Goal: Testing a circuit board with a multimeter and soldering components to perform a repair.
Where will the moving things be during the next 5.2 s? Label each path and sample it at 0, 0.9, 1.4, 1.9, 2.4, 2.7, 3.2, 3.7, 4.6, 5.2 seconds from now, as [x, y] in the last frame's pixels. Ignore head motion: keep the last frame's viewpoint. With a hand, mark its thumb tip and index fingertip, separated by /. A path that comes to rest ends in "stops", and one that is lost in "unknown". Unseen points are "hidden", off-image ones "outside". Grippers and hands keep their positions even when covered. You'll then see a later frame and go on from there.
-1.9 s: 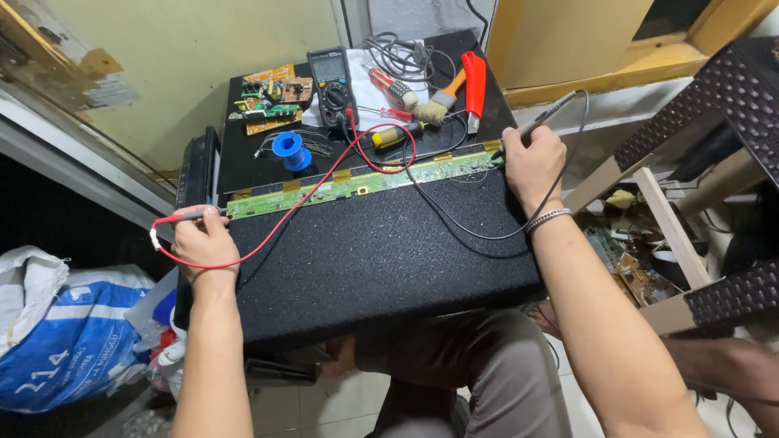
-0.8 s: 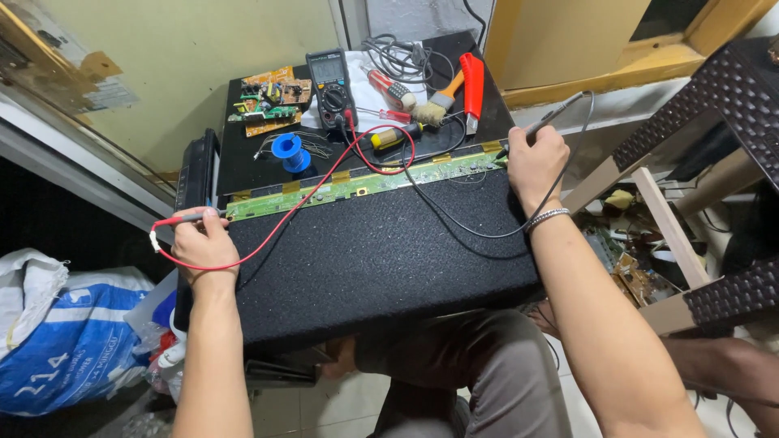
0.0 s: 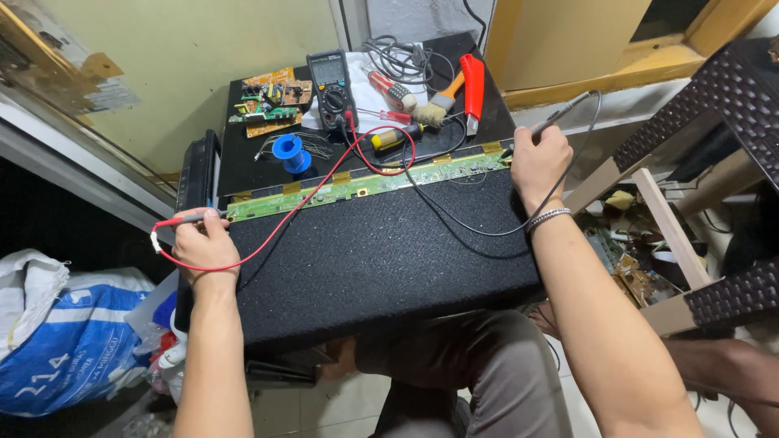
black multimeter probe: [550, 120] [551, 120] [540, 122] [538, 122] [543, 122] [541, 121] [539, 121] [540, 120] [523, 124] [517, 138]
right hand: [526, 130]/[525, 142] [525, 130]/[524, 139] [516, 132]/[517, 142] [513, 129]/[512, 139] [516, 130]/[513, 140] [517, 130]/[516, 143] [515, 128]/[517, 142] [516, 127]/[515, 141] [500, 135]/[501, 144] [495, 133]/[513, 158]

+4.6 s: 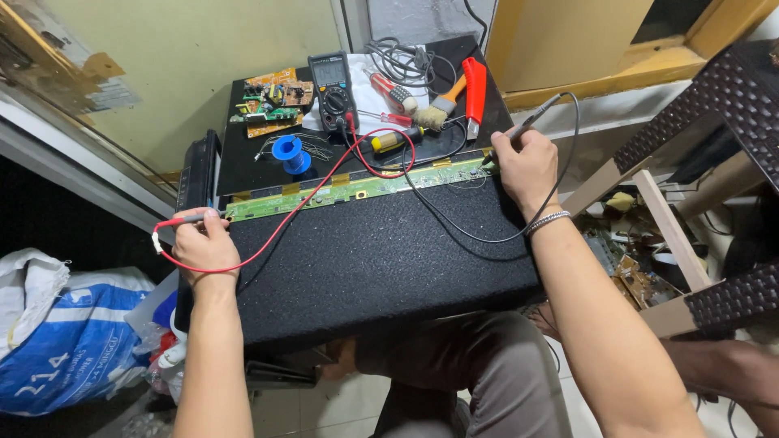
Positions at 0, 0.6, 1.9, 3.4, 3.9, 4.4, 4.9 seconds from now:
red multimeter probe: [192, 219] [187, 224] [193, 220] hidden [292, 172] hidden hidden
black multimeter probe: [525, 125] [519, 139] [564, 111] [532, 131] [532, 127] [527, 143] [422, 157]
left hand: [210, 214]/[208, 216] [205, 216]/[208, 217] [229, 209]/[233, 206] unknown
right hand: [501, 136]/[503, 145] [497, 133]/[514, 159] [535, 118]/[521, 141] [510, 114]/[511, 133] [514, 117]/[513, 131] [504, 124]/[507, 106] [395, 148]/[395, 139]

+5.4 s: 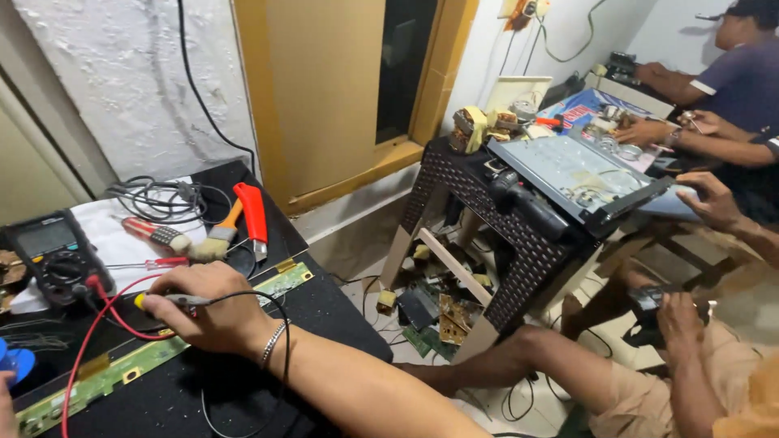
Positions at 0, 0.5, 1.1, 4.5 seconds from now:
red multimeter probe: hidden hidden outside [41, 382]
black multimeter probe: [183, 299] [194, 289] [192, 286] [183, 298]
right hand: [147, 301]/[152, 295] [161, 291]/[166, 283] [154, 293]/[162, 280] [158, 336]/[174, 334]

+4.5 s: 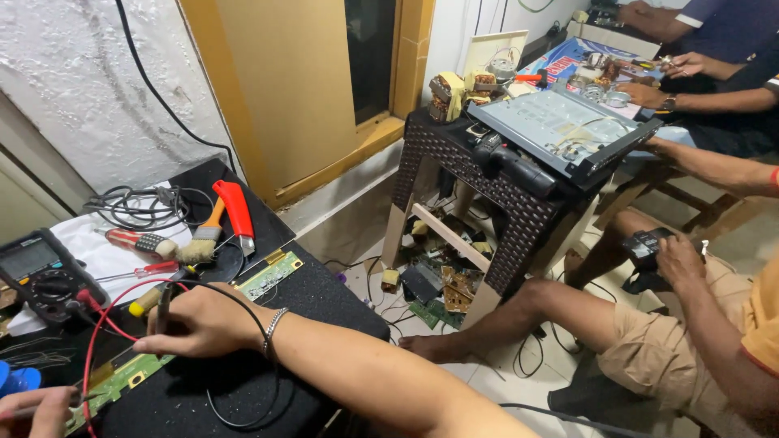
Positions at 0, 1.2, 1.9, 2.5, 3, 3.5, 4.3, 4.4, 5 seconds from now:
red multimeter probe: [43, 406] [10, 413] [11, 417] [46, 409] [64, 403] [83, 396] [169, 409] stops
black multimeter probe: [163, 309] [165, 305] [148, 307] [135, 334] [140, 332] [133, 335] [102, 386] stops
thin piece of solder wire: hidden hidden outside outside outside outside [24, 353] [42, 343] [115, 303]
left hand: [67, 384]/[78, 390] [41, 388]/[45, 384] [51, 388]/[57, 389] [84, 387]/[89, 376] [99, 386]/[103, 371] [105, 390]/[102, 353] outside outside [124, 317]/[132, 314]
right hand: [141, 349]/[161, 344] [148, 323]/[153, 317] [155, 304]/[160, 307] [141, 337]/[141, 336] [142, 340]/[142, 343] [146, 319]/[116, 317] [173, 299]/[134, 306] [171, 294]/[135, 298] [141, 310]/[115, 282]

